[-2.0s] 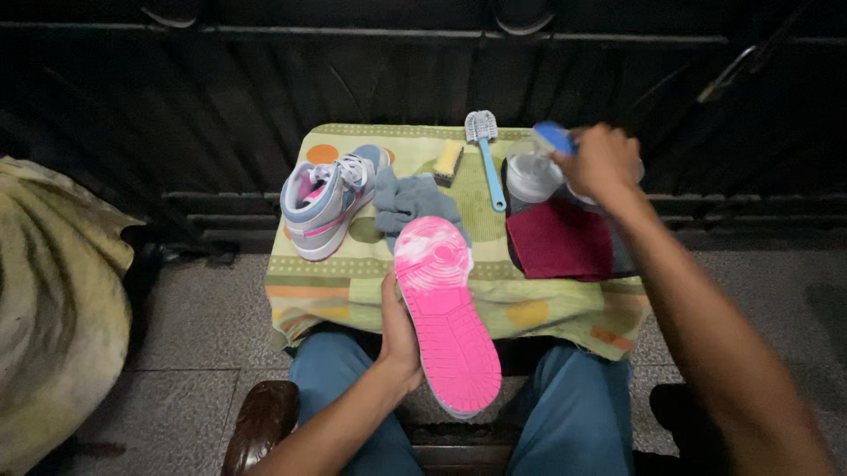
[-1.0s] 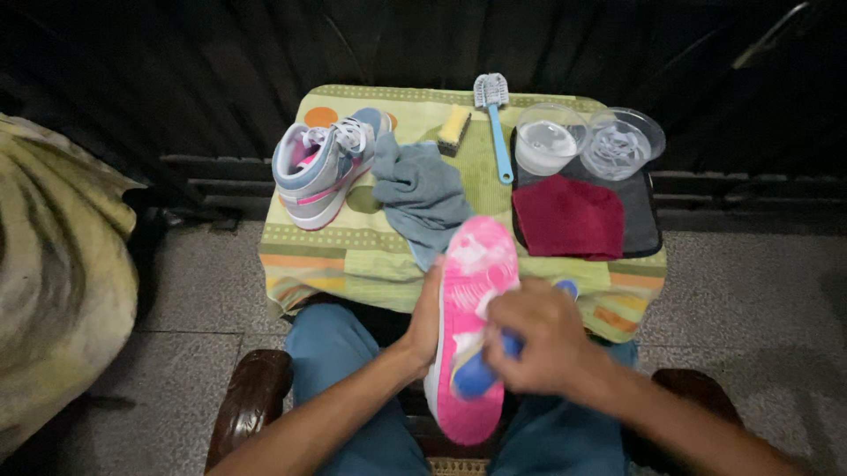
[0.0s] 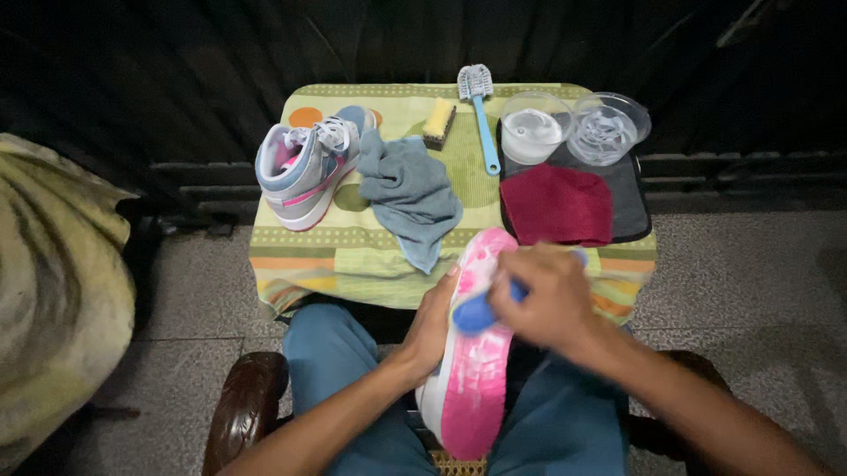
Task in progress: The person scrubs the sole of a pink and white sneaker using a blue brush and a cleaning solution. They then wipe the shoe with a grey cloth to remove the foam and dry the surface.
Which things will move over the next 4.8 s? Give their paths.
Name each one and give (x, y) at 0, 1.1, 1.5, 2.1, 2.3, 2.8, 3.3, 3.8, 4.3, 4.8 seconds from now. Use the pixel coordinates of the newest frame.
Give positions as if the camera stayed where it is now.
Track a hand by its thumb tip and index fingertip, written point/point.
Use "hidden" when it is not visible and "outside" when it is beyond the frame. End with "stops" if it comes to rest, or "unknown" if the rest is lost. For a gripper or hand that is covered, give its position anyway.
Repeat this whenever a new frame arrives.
pink-soled white sneaker: (472, 344) (448, 305) (443, 293) (419, 275) (421, 274) (430, 283) (441, 293) (427, 282) (418, 269) (388, 251)
dark blue scrub brush: (506, 297) (487, 334) (505, 294) (491, 323) (507, 279) (494, 310) (475, 371) (479, 361) (497, 305) (503, 287)
left hand: (468, 261)/(498, 289) (418, 226)/(462, 244) (400, 232)/(442, 235) (362, 234)/(408, 229) (354, 240)/(396, 236) (383, 221)/(422, 228) (396, 234)/(433, 236) (380, 219)/(414, 230) (365, 207)/(400, 216) (311, 205)/(359, 197)
right hand: (492, 277)/(501, 280) (469, 315)/(483, 322) (499, 270)/(511, 278) (476, 298)/(490, 308) (505, 257)/(515, 269) (481, 292)/(490, 295) (461, 351)/(471, 358) (459, 336)/(474, 346) (488, 282)/(499, 295) (503, 267)/(509, 278)

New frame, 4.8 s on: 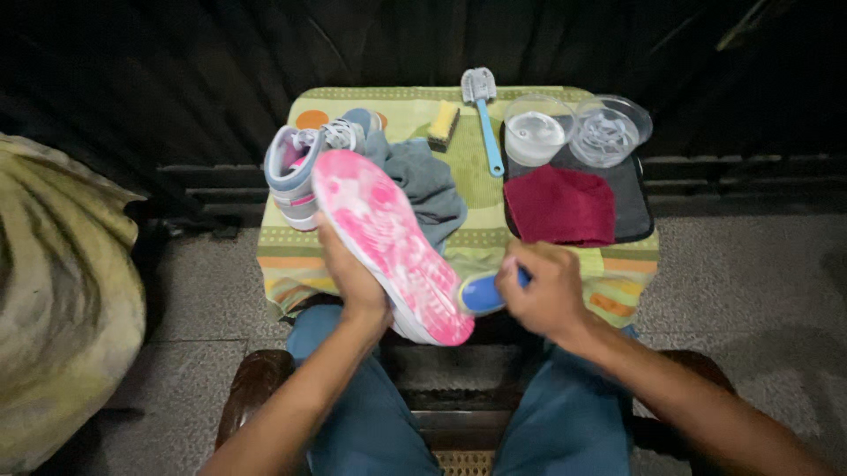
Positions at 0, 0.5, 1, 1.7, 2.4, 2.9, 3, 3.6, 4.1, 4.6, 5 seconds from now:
pink-soled white sneaker: (393, 249) (380, 241) (378, 243) (403, 256) (404, 263) (417, 268) (418, 271) (407, 265) (414, 275) (369, 241) (366, 241)
dark blue scrub brush: (507, 283) (489, 312) (478, 322) (502, 281) (484, 349) (492, 340) (493, 323) (503, 304) (492, 336) (487, 313) (500, 286)
left hand: (319, 203)/(364, 195) (303, 207)/(341, 189) (305, 218)/(341, 197) (339, 206)/(379, 213) (339, 196)/(380, 206) (366, 202)/(403, 212) (367, 206)/(404, 218) (344, 205)/(386, 210) (360, 214)/(400, 213) (295, 225)/(325, 182) (293, 222)/(323, 181)
right hand: (506, 263)/(512, 275) (480, 285)/(491, 301) (467, 297)/(485, 306) (499, 257)/(512, 273) (470, 329)/(489, 338) (481, 321)/(492, 328) (481, 301)/(493, 315) (498, 287)/(507, 294) (481, 314)/(494, 326) (477, 283)/(495, 305) (500, 258)/(507, 280)

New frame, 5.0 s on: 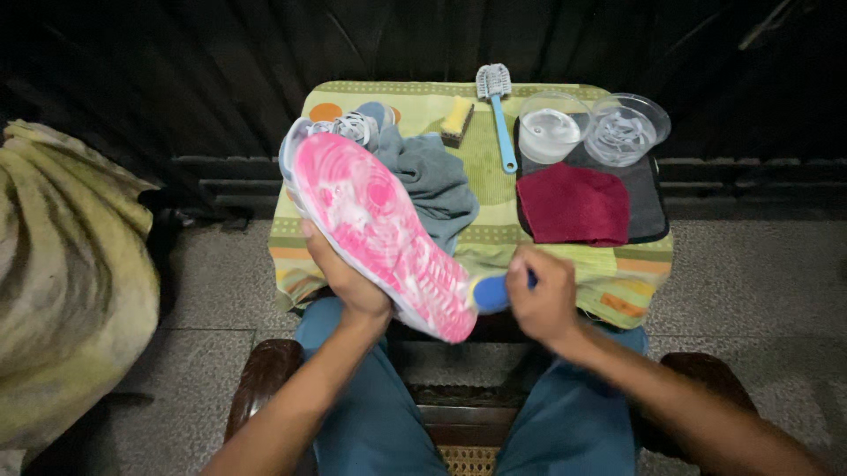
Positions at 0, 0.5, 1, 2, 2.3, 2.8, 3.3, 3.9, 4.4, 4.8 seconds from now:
pink-soled white sneaker: (383, 238) (375, 244) (426, 268) (441, 279) (440, 277) (448, 285) (445, 283) (445, 280) (467, 313) (467, 304)
dark blue scrub brush: (513, 287) (510, 274) (515, 291) (503, 339) (505, 334) (525, 285) (506, 310) (509, 307) (501, 343) (512, 298)
left hand: (312, 218)/(341, 177) (302, 225)/(323, 187) (362, 226)/(396, 207) (385, 221)/(423, 212) (388, 218)/(430, 210) (394, 222)/(435, 216) (383, 235)/(427, 240) (391, 230)/(432, 235) (439, 238)/(477, 263) (436, 233)/(468, 258)
right hand: (514, 259)/(520, 281) (506, 250)/(522, 270) (507, 265)/(527, 282) (488, 319)/(504, 325) (493, 314)/(504, 318) (520, 259)/(535, 273) (493, 289)/(505, 296) (500, 289)/(511, 294) (487, 334)/(498, 331) (506, 276)/(520, 285)

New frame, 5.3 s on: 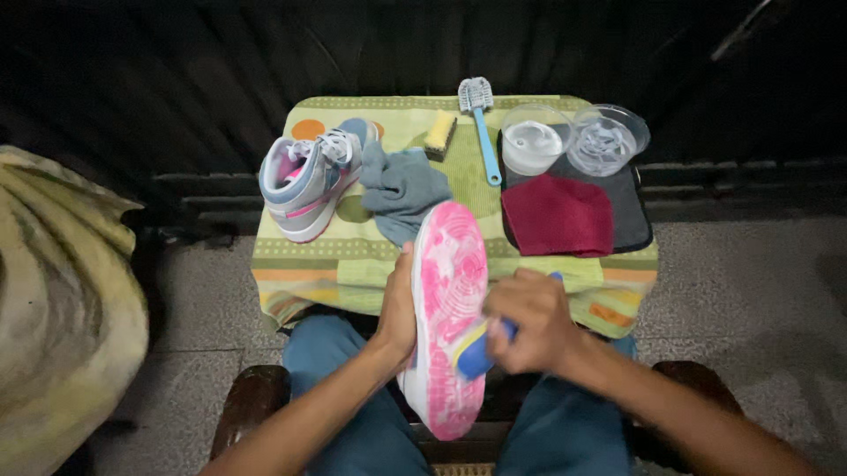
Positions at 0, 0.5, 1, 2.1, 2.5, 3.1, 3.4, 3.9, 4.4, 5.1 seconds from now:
pink-soled white sneaker: (446, 321) (455, 329) (452, 313) (438, 315) (433, 314) (437, 316) (449, 327) (449, 330) (441, 311) (442, 369)
dark blue scrub brush: (495, 340) (491, 360) (613, 154) (572, 112) (549, 136) (564, 129) (496, 292) (490, 302) (499, 279) (507, 286)
left hand: (415, 250)/(444, 268) (416, 256)/(456, 260) (409, 243)/(455, 251) (388, 254)/(436, 265) (399, 252)/(427, 259) (407, 256)/(438, 261) (414, 264)/(446, 267) (392, 286)/(427, 272) (392, 279)/(421, 283) (444, 280)/(464, 306)
right hand: (483, 322)/(497, 328) (483, 339)/(500, 348) (615, 156)/(624, 159) (556, 121)/(576, 105) (540, 143)/(553, 128) (552, 143)/(569, 116) (489, 273)/(491, 265) (485, 281)/(489, 291) (499, 256)/(503, 267) (498, 266)/(515, 272)

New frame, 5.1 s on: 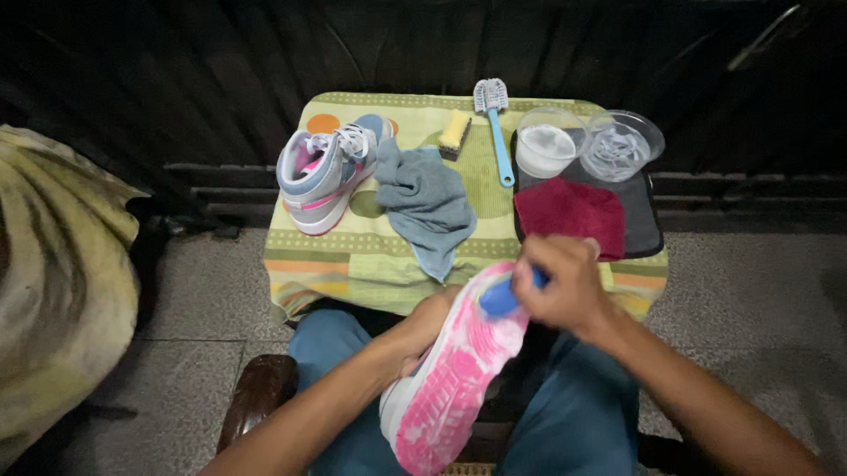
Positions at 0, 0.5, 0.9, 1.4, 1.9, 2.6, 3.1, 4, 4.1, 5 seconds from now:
pink-soled white sneaker: (454, 368) (449, 372) (450, 372) (450, 371) (450, 374) (457, 355) (464, 340) (468, 356) (472, 354) (474, 351)
dark blue scrub brush: (523, 287) (518, 300) (515, 334) (517, 303) (514, 320) (524, 298) (516, 294) (523, 286) (533, 272) (549, 251)
left hand: (459, 280)/(477, 306) (475, 310)/(474, 326) (473, 306)/(481, 329) (467, 298)/(478, 314) (473, 299)/(490, 311) (469, 286)/(482, 305) (445, 270)/(466, 282) (457, 290)/(475, 305) (449, 287)/(471, 308) (445, 280)/(461, 314)
right hand: (515, 267)/(531, 274) (504, 284)/(521, 290) (489, 321)/(512, 324) (503, 289)/(521, 286) (486, 313)/(525, 314) (515, 281)/(550, 293) (507, 276)/(535, 290) (514, 265)/(545, 283) (528, 249)/(552, 275) (550, 226)/(568, 258)

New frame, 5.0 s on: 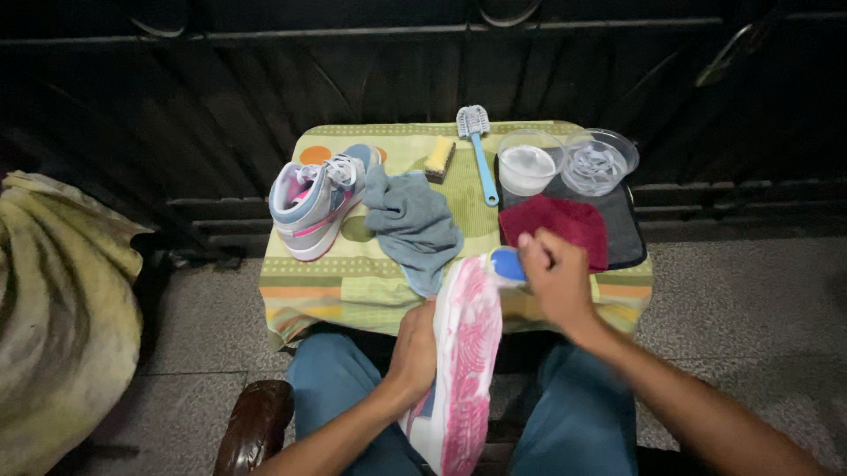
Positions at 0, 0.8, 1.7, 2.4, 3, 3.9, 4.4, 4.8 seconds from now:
dark blue scrub brush: (525, 263) (505, 294) (509, 286) (515, 269) (515, 273) (522, 271) (500, 315) (520, 272)
left hand: (429, 297)/(447, 330) (430, 304)/(435, 331) (425, 301)/(437, 327) (425, 302)/(440, 329) (427, 302)/(434, 331) (428, 299)/(432, 327) (444, 315)/(454, 335) (438, 316)/(446, 347)
right hand: (524, 239)/(544, 269) (504, 270)/(524, 294) (509, 261)/(532, 286) (511, 253)/(532, 280) (515, 248)/(539, 275) (524, 245)/(545, 273) (495, 292)/(524, 314) (522, 247)/(542, 277)

